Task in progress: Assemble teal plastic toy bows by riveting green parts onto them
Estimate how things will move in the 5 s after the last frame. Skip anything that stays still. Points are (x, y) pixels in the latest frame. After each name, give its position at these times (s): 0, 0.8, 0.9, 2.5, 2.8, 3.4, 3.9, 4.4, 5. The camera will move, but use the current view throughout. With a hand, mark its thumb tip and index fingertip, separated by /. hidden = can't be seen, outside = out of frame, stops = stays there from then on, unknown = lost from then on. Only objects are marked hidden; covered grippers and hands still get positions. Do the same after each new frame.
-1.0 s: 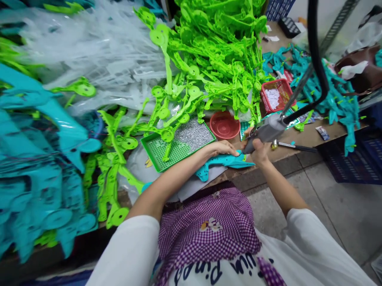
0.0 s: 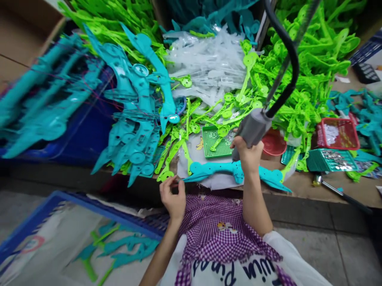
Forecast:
grey electric screwdriver: (251, 132) (234, 142) (233, 142) (255, 137) (244, 105) (223, 105) (222, 106) (238, 100) (195, 150)
left hand: (180, 181)/(177, 177) (179, 149)/(175, 144) (177, 141)/(173, 135) unknown
right hand: (232, 138)/(235, 143) (221, 150)/(219, 154) (221, 151)/(218, 153) (241, 148)/(233, 138) (230, 118)/(221, 115) (216, 110)/(212, 112) (214, 112)/(211, 114) (229, 112)/(217, 110) (185, 167)/(180, 173)

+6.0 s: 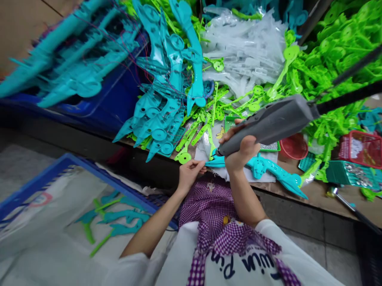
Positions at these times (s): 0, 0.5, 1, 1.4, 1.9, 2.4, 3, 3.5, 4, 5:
grey electric screwdriver: (269, 124) (296, 138) (286, 125) (253, 97) (253, 98) (268, 95) (257, 137) (260, 130) (246, 94) (317, 145)
teal toy bow with green limbs: (255, 166) (255, 168) (265, 165) (255, 166) (254, 165) (256, 165) (255, 164) (255, 165) (254, 166) (259, 167)
left hand: (206, 163)/(203, 166) (204, 167)/(198, 162) (236, 123)/(231, 119) (228, 168)/(230, 152) (230, 166)/(228, 154) (232, 167)/(230, 153) (229, 166)/(230, 157) (233, 165)/(232, 155) (234, 166)/(232, 153) (243, 166)/(249, 157)
right hand: (240, 134)/(226, 124) (282, 149)/(266, 138) (271, 131)/(256, 135) (243, 103)/(239, 111) (243, 103)/(239, 112) (259, 104)/(246, 106) (246, 149)/(235, 149) (253, 137)/(239, 136) (238, 100)/(232, 107) (303, 154)/(279, 138)

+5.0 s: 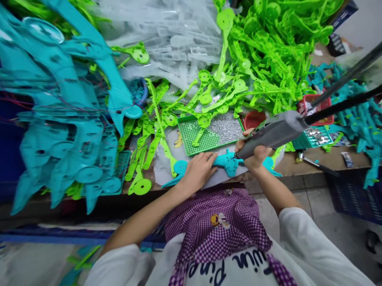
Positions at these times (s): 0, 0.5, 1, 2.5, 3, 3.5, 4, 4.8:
grey electric screwdriver: (272, 133) (263, 140) (263, 140) (223, 101) (280, 120) (283, 161) (246, 129) (195, 85)
left hand: (215, 168)/(218, 155) (215, 174)/(215, 164) (217, 168)/(214, 161) (211, 168)/(209, 158) (215, 170)/(217, 155) (219, 166)/(221, 156) (218, 167)/(219, 158) (218, 168)/(219, 160)
right hand: (259, 151)/(236, 133) (246, 161)/(225, 143) (245, 163)/(231, 144) (208, 109)/(206, 117) (259, 138)/(241, 122) (270, 176)/(248, 156) unknown

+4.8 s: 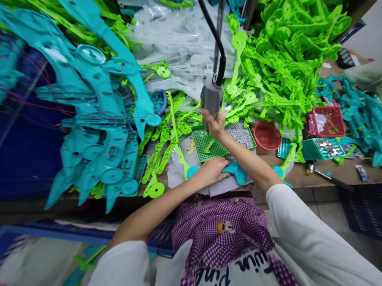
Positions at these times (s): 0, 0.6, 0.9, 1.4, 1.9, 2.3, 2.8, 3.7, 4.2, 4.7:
grey electric screwdriver: (212, 98) (211, 98) (213, 97) (322, 148) (270, 118) (238, 100) (231, 106) (299, 152) (284, 152) (250, 99)
right hand: (202, 110)/(204, 118) (201, 110)/(204, 119) (205, 109)/(205, 118) (314, 158)/(283, 141) unknown

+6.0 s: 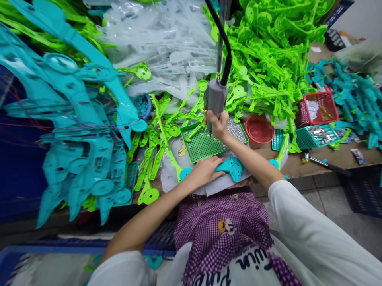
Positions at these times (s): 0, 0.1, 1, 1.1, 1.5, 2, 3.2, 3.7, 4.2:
grey electric screwdriver: (215, 99) (215, 100) (230, 93) (267, 95) (311, 150) (294, 148) (201, 96) (202, 99) (281, 119)
right hand: (207, 111)/(206, 120) (207, 111)/(206, 120) (222, 104)/(212, 110) (257, 112)/(237, 110) (297, 161)/(277, 149) (282, 157)/(265, 156) (192, 107)/(195, 112) (193, 109)/(197, 115) (262, 132)/(242, 126)

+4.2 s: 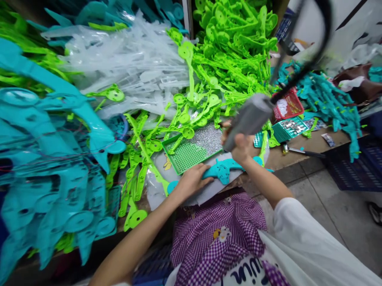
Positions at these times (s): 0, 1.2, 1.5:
grey electric screwdriver: (248, 121) (254, 143) hidden
right hand: (233, 134)/(218, 132) (245, 151)/(237, 156) unknown

